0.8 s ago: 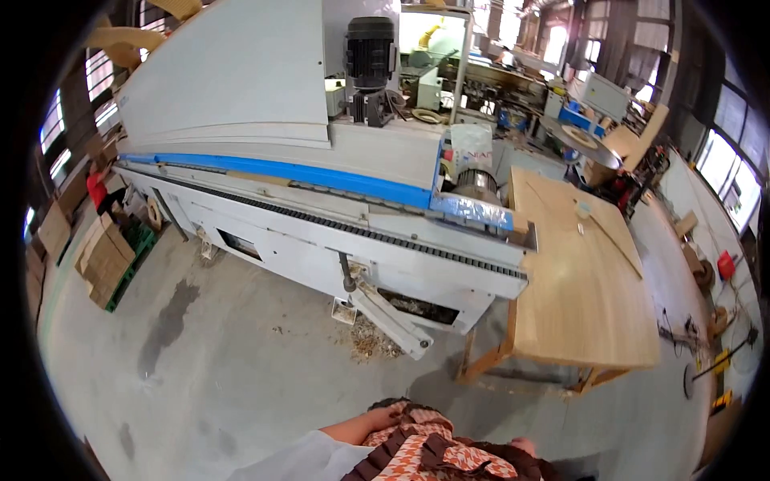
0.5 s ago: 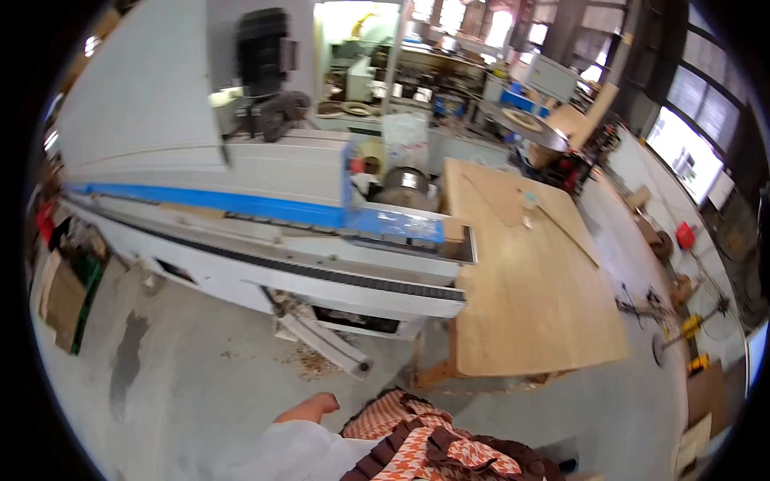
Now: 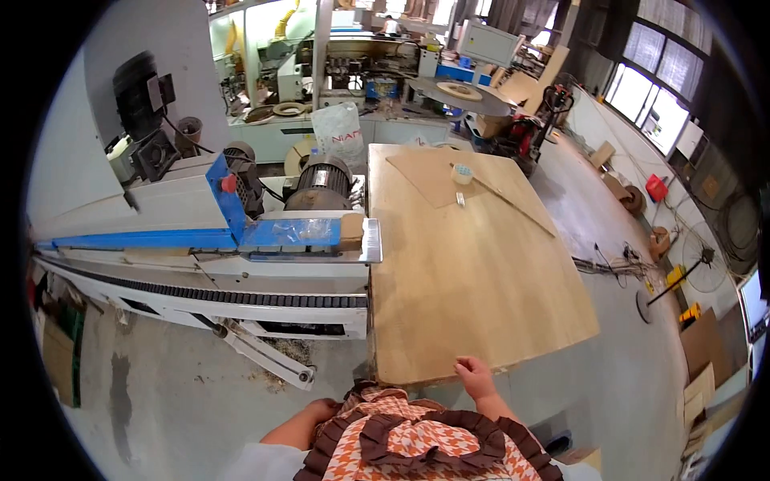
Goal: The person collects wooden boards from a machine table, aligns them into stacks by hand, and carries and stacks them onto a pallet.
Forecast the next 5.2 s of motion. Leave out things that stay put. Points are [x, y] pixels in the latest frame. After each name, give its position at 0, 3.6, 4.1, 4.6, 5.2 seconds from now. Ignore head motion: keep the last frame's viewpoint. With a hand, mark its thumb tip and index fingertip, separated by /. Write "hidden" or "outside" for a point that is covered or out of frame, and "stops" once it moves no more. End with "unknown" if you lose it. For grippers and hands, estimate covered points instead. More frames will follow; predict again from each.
right hand: [457, 367]/[458, 361] [567, 480]/[559, 470] [568, 458]/[555, 449] [626, 446]/[592, 455] [616, 464]/[608, 452]

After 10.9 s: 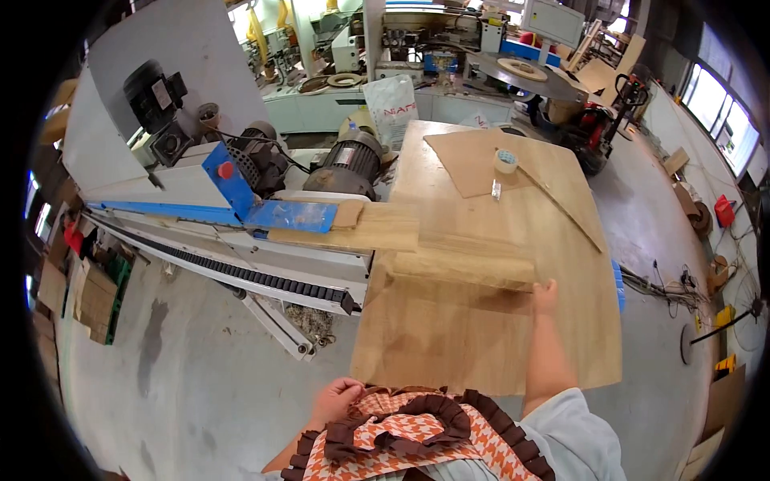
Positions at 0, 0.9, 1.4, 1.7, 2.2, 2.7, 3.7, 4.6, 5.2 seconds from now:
light oak board: hidden [344, 230] [488, 306] [513, 399] outside outside outside stops
left hand: [357, 388]/[360, 387] [396, 316]/[401, 311] [374, 294]/[390, 290] [431, 363]/[446, 352] [368, 465]/[382, 469] outside outside outside outside
right hand: [530, 286]/[543, 278] [422, 239]/[422, 236] [565, 337]/[566, 321] [568, 471]/[576, 455] outside outside outside outside outside

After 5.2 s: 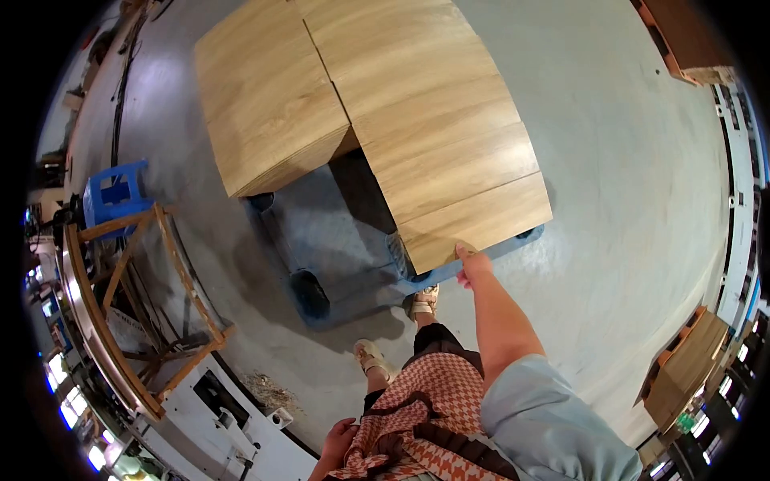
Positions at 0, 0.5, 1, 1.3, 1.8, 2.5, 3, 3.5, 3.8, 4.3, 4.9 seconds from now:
light oak board: [476, 224] [471, 224] [470, 221] [470, 221] [471, 220] [475, 218] [473, 228] [473, 228] [488, 219] [524, 215] [525, 205]
left hand: [355, 427]/[353, 421] [377, 408]/[377, 401] [391, 388]/[386, 378] [393, 393]/[389, 384] [380, 393]/[375, 385] [375, 390]/[371, 383] [378, 390]/[373, 382] [381, 323]/[380, 316] [388, 237]/[406, 234] [525, 213]/[523, 186] [541, 200]/[535, 174]
right hand: [456, 250]/[461, 263] [422, 263]/[426, 218] [418, 263]/[425, 218] unknown

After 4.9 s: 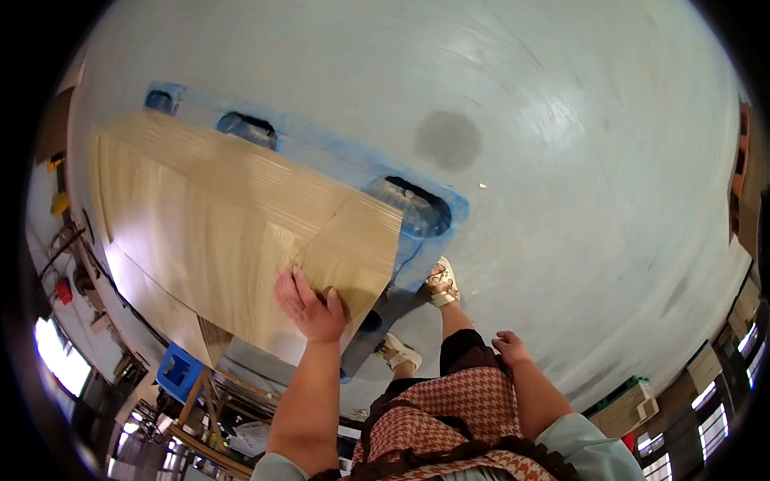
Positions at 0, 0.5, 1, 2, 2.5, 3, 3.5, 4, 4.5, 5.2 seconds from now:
light oak board: [343, 283] [328, 309] [327, 324] hidden hidden hidden hidden hidden hidden hidden
left hand: [333, 290]/[297, 269] [325, 322]/[287, 303] [400, 479]/[394, 472] outside outside outside outside outside outside outside
right hand: [494, 342]/[499, 336] [537, 362]/[546, 353] [507, 399]/[514, 381] [307, 463]/[303, 455] [292, 439]/[292, 434] [274, 474]/[273, 469] [222, 452]/[223, 448] outside outside [230, 474]/[225, 465]

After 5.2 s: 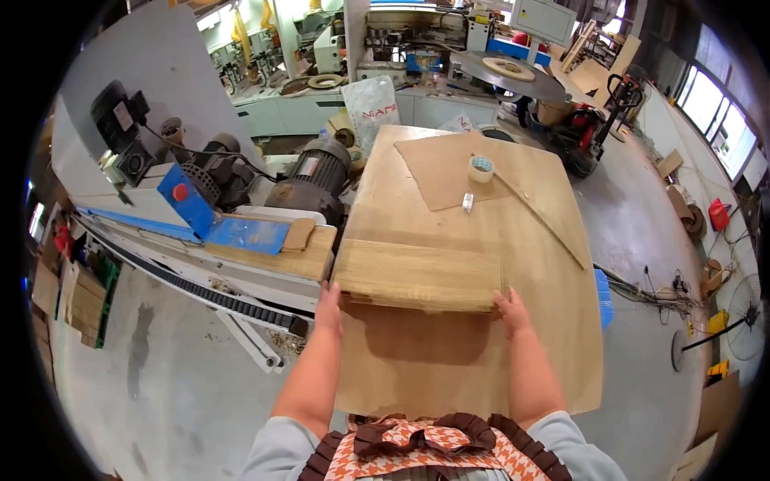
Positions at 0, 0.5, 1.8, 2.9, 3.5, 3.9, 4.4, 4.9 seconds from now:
stack of light oak boards: [419, 277] [419, 284] [390, 374] [381, 379] [382, 377] [383, 376] [412, 395] [415, 394]
light oak board: hidden hidden hidden [264, 258] [269, 255] [302, 252] [408, 352] [408, 392]
left hand: [335, 285]/[330, 281] [340, 289]/[339, 284] [322, 403]/[322, 388] [326, 387]/[319, 369] unknown
right hand: [496, 294]/[508, 289] [492, 297]/[495, 285] [420, 252]/[423, 251] [324, 255]/[330, 258] [308, 263]/[322, 267] [375, 254]/[376, 254] [530, 365]/[530, 353] [501, 398]/[499, 381]

